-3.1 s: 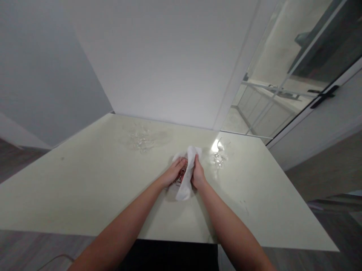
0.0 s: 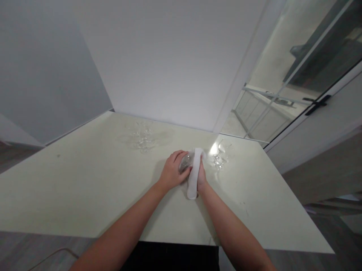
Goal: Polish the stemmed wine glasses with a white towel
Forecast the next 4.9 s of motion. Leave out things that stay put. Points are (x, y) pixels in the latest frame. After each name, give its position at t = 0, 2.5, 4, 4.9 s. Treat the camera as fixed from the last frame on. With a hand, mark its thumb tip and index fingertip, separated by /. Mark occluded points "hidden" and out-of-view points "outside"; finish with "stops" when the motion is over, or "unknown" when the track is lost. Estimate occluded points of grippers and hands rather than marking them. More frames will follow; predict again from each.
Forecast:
white towel: (195, 172) hidden (188, 188) (188, 188)
clear stemmed wine glass: (186, 163) hidden (184, 173) (182, 173)
left hand: (190, 168)/(189, 154) (193, 170)/(193, 172) (184, 166)/(180, 171) (189, 171)/(184, 172)

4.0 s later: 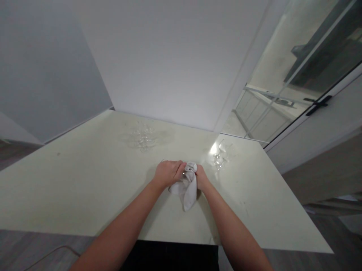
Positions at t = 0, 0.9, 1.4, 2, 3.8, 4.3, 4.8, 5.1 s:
white towel: (188, 187) (188, 188) (188, 188) (187, 189) (185, 186) (182, 184) (191, 186) (183, 189)
clear stemmed wine glass: (184, 172) (183, 172) (183, 172) (183, 172) (183, 160) (177, 159) (180, 157) (177, 159)
left hand: (185, 165)/(180, 170) (190, 170)/(184, 171) (189, 170)/(184, 170) (191, 172)/(184, 169) (189, 162)/(187, 156) (183, 156)/(178, 153) (179, 155)/(182, 150) (182, 155)/(179, 151)
right hand: (185, 173)/(184, 175) (188, 170)/(188, 175) (187, 171)/(187, 173) (188, 169)/(189, 170) (193, 161)/(184, 156) (180, 169)/(181, 172) (190, 162)/(184, 166) (180, 169)/(180, 168)

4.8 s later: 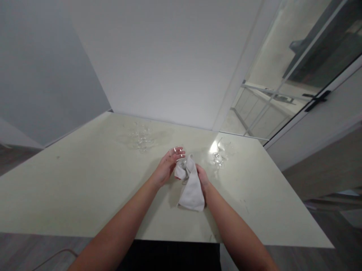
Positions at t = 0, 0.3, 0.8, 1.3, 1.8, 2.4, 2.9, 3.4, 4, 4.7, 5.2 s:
white towel: (191, 185) (183, 189) (184, 188) (185, 189) (190, 177) (186, 181) (190, 178) (184, 177) (178, 176) stops
clear stemmed wine glass: (179, 157) (176, 159) (178, 159) (177, 159) (175, 156) (183, 160) (165, 149) (224, 167) (220, 176) stops
left hand: (178, 155)/(181, 150) (180, 155)/(178, 151) (180, 154)/(179, 150) (181, 155)/(179, 153) (175, 155)/(174, 146) (189, 169)/(183, 150) (180, 157)/(161, 140) (234, 178)/(225, 163) (234, 192)/(221, 184) (236, 195)/(225, 181) (236, 194)/(225, 179)
right hand: (190, 162)/(183, 166) (180, 168)/(179, 168) (182, 168)/(183, 168) (181, 169)/(182, 168) (202, 154)/(194, 157) (190, 161)/(186, 162) (192, 158)/(190, 167) unknown

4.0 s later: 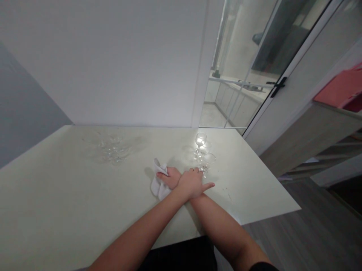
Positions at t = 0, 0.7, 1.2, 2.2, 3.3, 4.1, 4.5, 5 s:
white towel: (160, 181) (162, 180) (162, 179) (171, 171) hidden (168, 170) (173, 174) (170, 172)
clear stemmed wine glass: (203, 171) (204, 169) (204, 169) (199, 164) stops
clear stemmed wine glass: (113, 153) (113, 153) (113, 153) (113, 153) (113, 153) (119, 155) (161, 165) (164, 169)
left hand: (216, 184)/(204, 179) (217, 186)/(208, 175) (217, 186)/(208, 173) (174, 173)/(174, 165) (144, 161)/(138, 154) (132, 156)/(118, 146) (163, 167)/(157, 160) (166, 174)/(165, 162)
right hand: (156, 175)/(159, 178) (158, 173)/(160, 176) (158, 173)/(160, 176) (178, 153)/(167, 160) unknown

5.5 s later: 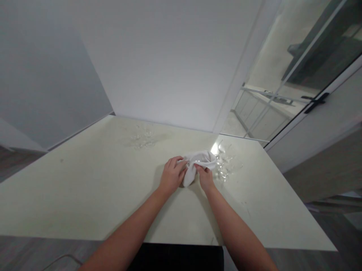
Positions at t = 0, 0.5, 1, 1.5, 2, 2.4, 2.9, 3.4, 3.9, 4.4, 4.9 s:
white towel: (195, 164) (194, 166) (195, 166) (196, 167) (198, 166) (195, 167) (194, 168) (192, 167) (194, 171) (193, 182) (193, 184)
clear stemmed wine glass: (183, 167) (186, 172) (186, 176) (186, 178) (188, 177) (187, 178) (186, 178) (184, 172) (190, 172) (187, 172) (185, 175)
left hand: (185, 168)/(187, 163) (191, 176)/(192, 174) (193, 173)/(189, 176) (192, 171)/(190, 179) (195, 172)/(192, 180) (193, 169)/(191, 181) (193, 168)/(192, 179) (193, 168)/(190, 177) (188, 171)/(183, 182) (192, 175)/(189, 166) (189, 174)/(185, 171)
right hand: (195, 164)/(195, 162) (195, 164)/(196, 162) (198, 162)/(201, 159) (197, 162)/(198, 161) (199, 162)/(200, 161) (197, 162)/(196, 162) (195, 162)/(196, 160) (194, 164)/(197, 161) (197, 163)/(191, 163) (187, 170)/(187, 170) (185, 179)/(189, 179)

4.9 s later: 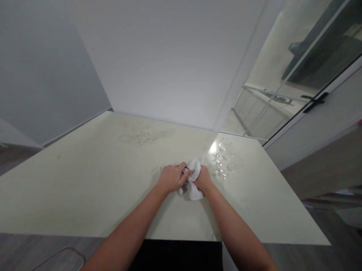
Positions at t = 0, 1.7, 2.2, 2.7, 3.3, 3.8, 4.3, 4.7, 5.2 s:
white towel: (193, 181) (192, 185) (190, 185) (193, 182) (194, 182) (190, 183) (189, 175) (188, 174) (188, 167)
clear stemmed wine glass: (186, 172) (185, 172) (185, 173) (186, 171) (186, 170) (186, 170) (179, 162) (180, 165) (176, 165)
left hand: (190, 171)/(185, 169) (196, 179)/(188, 166) (192, 174)/(186, 170) (195, 178)/(189, 166) (193, 173)/(188, 165) (193, 173)/(187, 167) (188, 166)/(178, 156) (182, 165)/(185, 159) (172, 154)/(177, 156)
right hand: (185, 176)/(189, 177) (183, 171)/(186, 172) (183, 174)/(184, 173) (186, 169)/(184, 169) (187, 168)/(189, 172) (183, 174)/(181, 174) (195, 160)/(189, 160) (179, 174)/(176, 169) (207, 157)/(182, 160)

